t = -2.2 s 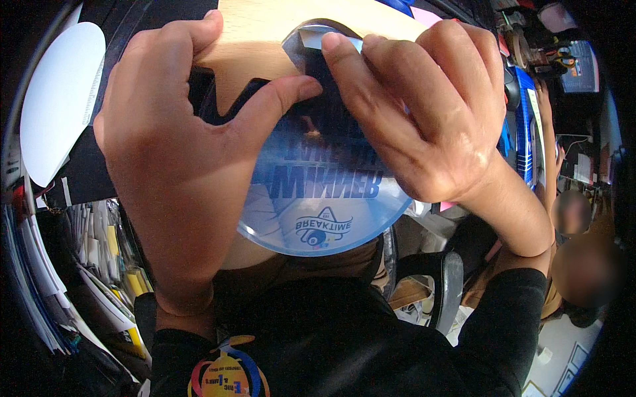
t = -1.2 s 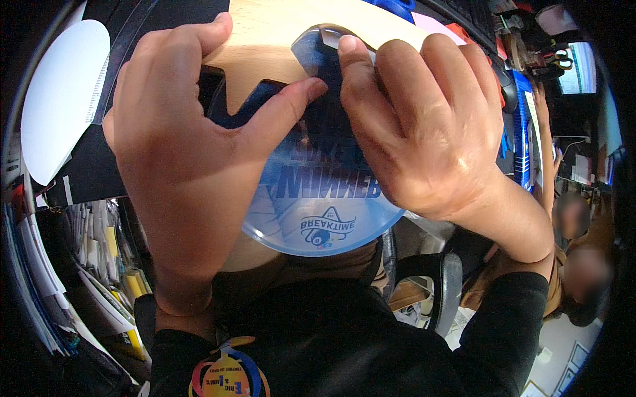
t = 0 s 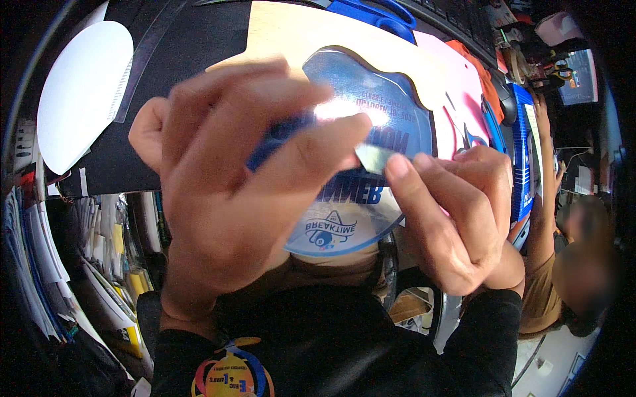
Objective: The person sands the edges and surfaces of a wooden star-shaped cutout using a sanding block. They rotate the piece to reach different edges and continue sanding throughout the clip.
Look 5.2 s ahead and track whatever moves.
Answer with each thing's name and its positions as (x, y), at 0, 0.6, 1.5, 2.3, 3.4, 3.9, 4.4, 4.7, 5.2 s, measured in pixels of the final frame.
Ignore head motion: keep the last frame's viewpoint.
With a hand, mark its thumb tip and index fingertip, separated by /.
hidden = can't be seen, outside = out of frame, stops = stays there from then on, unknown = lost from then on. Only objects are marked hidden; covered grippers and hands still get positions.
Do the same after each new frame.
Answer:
small metal blade: (378, 160) (411, 149) (340, 62) (339, 64) (339, 66) (336, 64) (337, 64) (329, 69) (325, 69)
left hand: (309, 158)/(337, 107) (141, 181)/(131, 189) (174, 223)/(165, 228) (168, 221)/(162, 226) (168, 219)/(161, 225) (168, 219)/(162, 224) (168, 222)/(163, 224) (172, 223)/(166, 225) (175, 203)/(159, 202)
right hand: (418, 185)/(393, 157) (425, 183)/(425, 147) (360, 112)/(342, 74) (351, 104)/(345, 88) (365, 119)/(344, 85) (363, 117)/(343, 84) (370, 126)/(346, 85) (369, 131)/(339, 88) (365, 112)/(349, 84)

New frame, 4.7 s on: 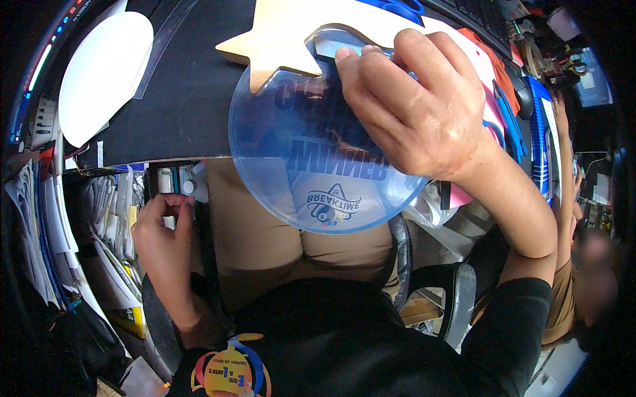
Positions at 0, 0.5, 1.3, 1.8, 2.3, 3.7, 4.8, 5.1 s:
wooden shooting-star cutout: (301, 18) (301, 18) (298, 21) (292, 24) (293, 24) (305, 24) (315, 23) (316, 25)
small metal blade: (333, 48) (328, 47) (324, 46) (321, 47) (319, 46) (340, 39) (365, 43) (351, 42)
left hand: (184, 201)/(178, 204) (186, 180)/(171, 178) (302, 97)/outside (264, 81)/(218, 2) (266, 79)/(216, 6) (282, 83)/(234, 1) (291, 83)/(252, 16) (291, 84)/(254, 18)
right hand: (376, 109)/(342, 63) (370, 88)/(351, 58) (357, 72)/(352, 49) (362, 73)/(351, 50) (370, 74)/(352, 53) (378, 84)/(359, 62) (378, 89)/(380, 65) (369, 83)/(364, 60)

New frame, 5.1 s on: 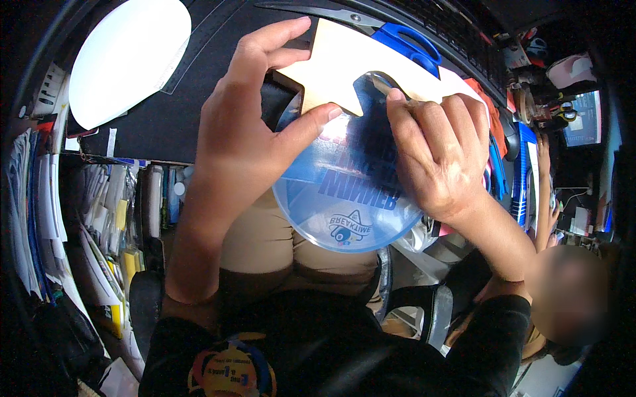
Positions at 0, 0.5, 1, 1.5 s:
left hand: (325, 114)/(311, 46) (328, 113)/(311, 36) (313, 111)/(294, 23) (317, 113)/(294, 22)
right hand: (392, 125)/(394, 106) (387, 131)/(392, 107) (389, 135)/(392, 113) (388, 139)/(391, 114)

